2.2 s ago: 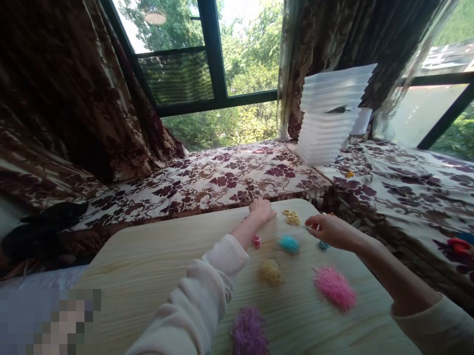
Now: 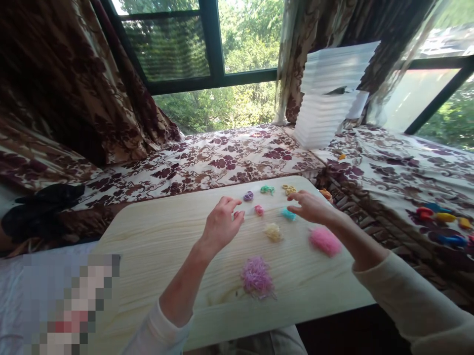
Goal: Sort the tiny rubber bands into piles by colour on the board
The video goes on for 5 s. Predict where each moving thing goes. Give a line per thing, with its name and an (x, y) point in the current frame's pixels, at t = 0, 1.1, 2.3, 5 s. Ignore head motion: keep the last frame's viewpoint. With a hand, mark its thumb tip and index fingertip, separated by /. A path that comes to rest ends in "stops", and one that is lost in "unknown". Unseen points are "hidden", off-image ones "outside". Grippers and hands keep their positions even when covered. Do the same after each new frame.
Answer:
left hand: (240, 211)/(242, 202) (325, 244)/(319, 233) (277, 237)/(274, 229) (225, 225)/(225, 210)
right hand: (287, 206)/(287, 201) (328, 252)/(322, 231) (279, 239)/(281, 234) (264, 180)/(264, 177)

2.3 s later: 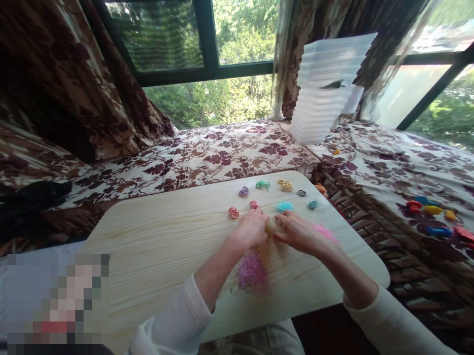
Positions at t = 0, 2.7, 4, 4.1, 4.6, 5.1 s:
left hand: (273, 232)/(269, 225) (220, 221)/(220, 206) (242, 286)/(243, 273) (244, 283)/(246, 271) (245, 277)/(241, 262) (263, 288)/(250, 261)
right hand: (275, 234)/(276, 229) (260, 176)/(260, 172) (271, 278)/(270, 278) (269, 276)/(267, 276) (270, 259)/(265, 261) (267, 256)/(255, 260)

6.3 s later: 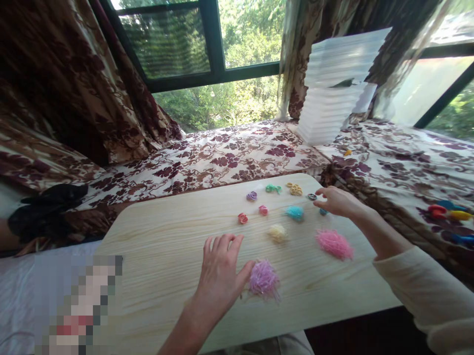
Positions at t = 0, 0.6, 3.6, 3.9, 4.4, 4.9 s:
left hand: (246, 258)/(244, 237) (238, 254)/(237, 233) (195, 248)/(194, 236) (193, 274)/(198, 261) (200, 255)/(204, 243) (241, 272)/(241, 262)
right hand: (312, 201)/(314, 195) (289, 190)/(287, 184) (261, 273)/(251, 276) (273, 276)/(265, 278) (260, 246)/(253, 246) (266, 244)/(259, 247)

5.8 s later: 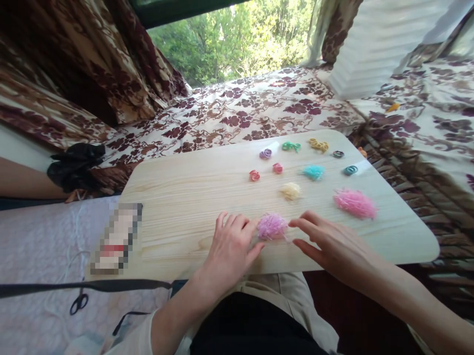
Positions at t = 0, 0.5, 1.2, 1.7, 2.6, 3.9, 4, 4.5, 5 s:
left hand: (259, 240)/(261, 224) (272, 226)/(271, 221) (261, 223)/(265, 225) (260, 223)/(265, 230) (262, 220)/(264, 231) (253, 221)/(257, 222) (251, 223)/(256, 223) (263, 226)/(265, 218) (256, 214)/(259, 221)
right hand: (295, 238)/(288, 228) (288, 224)/(289, 229) (298, 224)/(298, 234) (298, 225)/(295, 232) (278, 224)/(270, 214) (353, 222)/(349, 218) (327, 231)/(322, 226) (288, 228)/(283, 234) (298, 234)/(294, 233)

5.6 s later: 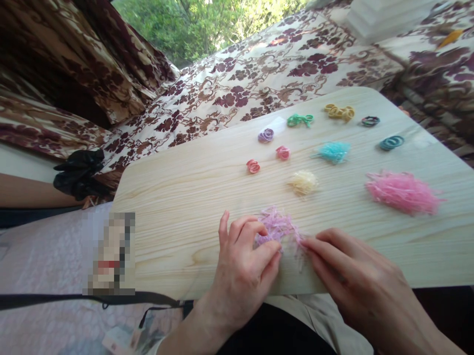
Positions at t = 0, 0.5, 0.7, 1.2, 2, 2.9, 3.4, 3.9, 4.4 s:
left hand: (272, 247)/(282, 249) (296, 245)/(295, 249) (292, 241)/(294, 251) (288, 244)/(292, 255) (292, 235)/(295, 242) (277, 232)/(287, 243) (270, 231)/(280, 238) (266, 226)/(271, 228) (267, 232)/(274, 234)
right hand: (314, 251)/(300, 244) (332, 254)/(323, 250) (329, 254)/(323, 251) (311, 250)/(300, 243) (369, 244)/(365, 238) (324, 253)/(315, 240) (336, 241)/(330, 240) (423, 216)/(420, 204) (338, 250)/(334, 255)

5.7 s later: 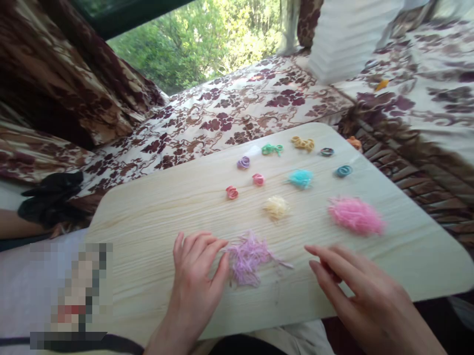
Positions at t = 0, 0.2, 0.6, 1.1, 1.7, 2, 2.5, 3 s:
left hand: (220, 252)/(227, 248) (220, 258)/(228, 246) (216, 253)/(224, 254) (225, 244)/(231, 247) (230, 256)/(238, 265) (229, 257)/(236, 266) (218, 253)/(225, 252) (253, 248)/(246, 241)
right hand: (314, 263)/(302, 246) (280, 274)/(263, 259) (264, 269)/(256, 270) (267, 269)/(255, 263) (250, 265)/(245, 266) (257, 262)/(253, 266) unknown

